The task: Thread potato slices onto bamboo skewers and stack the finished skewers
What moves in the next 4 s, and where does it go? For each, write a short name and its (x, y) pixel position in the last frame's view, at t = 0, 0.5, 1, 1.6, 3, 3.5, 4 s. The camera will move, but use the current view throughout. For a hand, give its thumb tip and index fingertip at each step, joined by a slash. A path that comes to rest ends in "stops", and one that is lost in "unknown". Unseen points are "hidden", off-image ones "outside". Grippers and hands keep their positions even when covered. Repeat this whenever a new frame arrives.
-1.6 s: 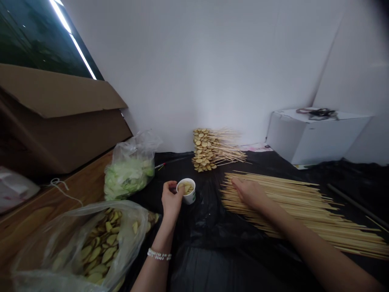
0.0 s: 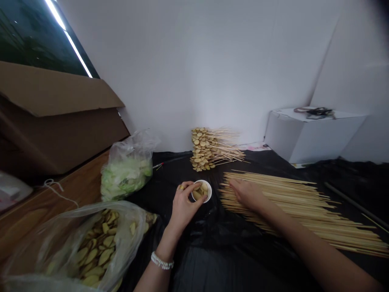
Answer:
white paper cup: (202, 191) (203, 193) (200, 192) (195, 194) (200, 199) stops
left hand: (204, 196)/(201, 186) (203, 196)/(203, 191) (194, 195)/(200, 195) (191, 198)/(192, 199) (202, 193)/(197, 187) (203, 195)/(200, 193) (192, 183)/(191, 184)

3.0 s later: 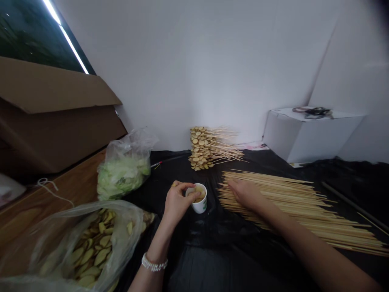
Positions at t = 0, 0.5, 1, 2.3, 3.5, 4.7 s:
white paper cup: (199, 199) (200, 199) (198, 198) (189, 195) stops
bamboo skewer: hidden hidden hidden hidden (248, 196) (242, 204)
left hand: (200, 192)/(195, 187) (201, 195)/(199, 192) (190, 182)/(190, 183) (181, 189)/(180, 185) (209, 193)/(223, 197) (203, 191)/(219, 196)
right hand: (233, 187)/(232, 188) (233, 188)/(231, 188) (233, 188)/(231, 188) (234, 188)/(231, 187) (225, 192)/(224, 196) (218, 202)/(217, 205)

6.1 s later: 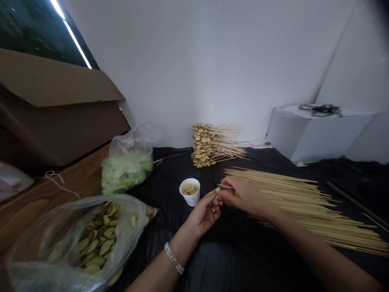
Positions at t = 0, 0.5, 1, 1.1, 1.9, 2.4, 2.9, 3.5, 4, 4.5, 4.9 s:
half-moon potato slice: (218, 190) (212, 190) (209, 189) (209, 189) (212, 190) (211, 189) (214, 190) (210, 190) stops
small potato slice: (214, 208) (209, 205) (206, 201) (206, 201) (207, 202) (208, 204) (209, 205) (205, 206) stops
left hand: (216, 193)/(218, 192) (211, 191)/(212, 191) (206, 191)/(209, 190) (208, 191)/(209, 190) (209, 190)/(210, 189) (210, 191)/(210, 188) (213, 193)/(213, 188) (210, 191)/(209, 188) (210, 191)/(209, 188) (213, 193)/(212, 189) (210, 191)/(210, 188)
right hand: (222, 190)/(223, 189) (227, 186)/(227, 190) (227, 186)/(226, 190) (227, 187)/(225, 190) (227, 189)/(224, 192) (227, 190)/(224, 193) (227, 190)/(224, 193) (227, 191)/(227, 196) stops

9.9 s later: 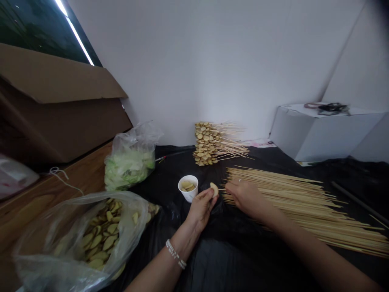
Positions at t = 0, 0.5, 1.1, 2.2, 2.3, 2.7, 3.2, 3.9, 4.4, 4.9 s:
bamboo skewer: (250, 195) (250, 197) (249, 199) (240, 200) (240, 200) (239, 195) (241, 187) (250, 192) stops
half-moon potato slice: (215, 189) (215, 190) (217, 190) (216, 190) (215, 190) (221, 190) (227, 184) (236, 191) stops
small potato slice: hidden hidden hidden hidden hidden (211, 207) (215, 199) (213, 196) (214, 191) (212, 189)
left hand: (213, 191)/(214, 189) (215, 192)/(215, 191) (218, 193)/(218, 192) (217, 192)/(217, 192) (218, 192)/(218, 193) (216, 191)/(219, 191) (215, 210)/(219, 187) (214, 203)/(216, 188) (217, 195)/(215, 188) (213, 191)/(211, 187)
right hand: (233, 192)/(229, 196) (230, 193)/(228, 197) (227, 194)/(225, 198) (229, 195)/(232, 205) (229, 196)/(231, 205) (229, 192)/(229, 200) (233, 188)/(236, 196) (242, 193)/(245, 198) stops

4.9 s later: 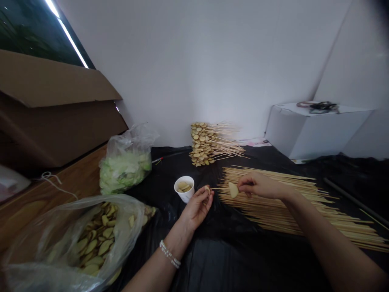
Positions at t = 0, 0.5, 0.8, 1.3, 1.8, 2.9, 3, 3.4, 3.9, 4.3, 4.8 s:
left hand: (209, 191)/(207, 187) (209, 192)/(207, 188) (209, 192)/(208, 189) (211, 193)/(209, 191) (211, 193)/(211, 191) stops

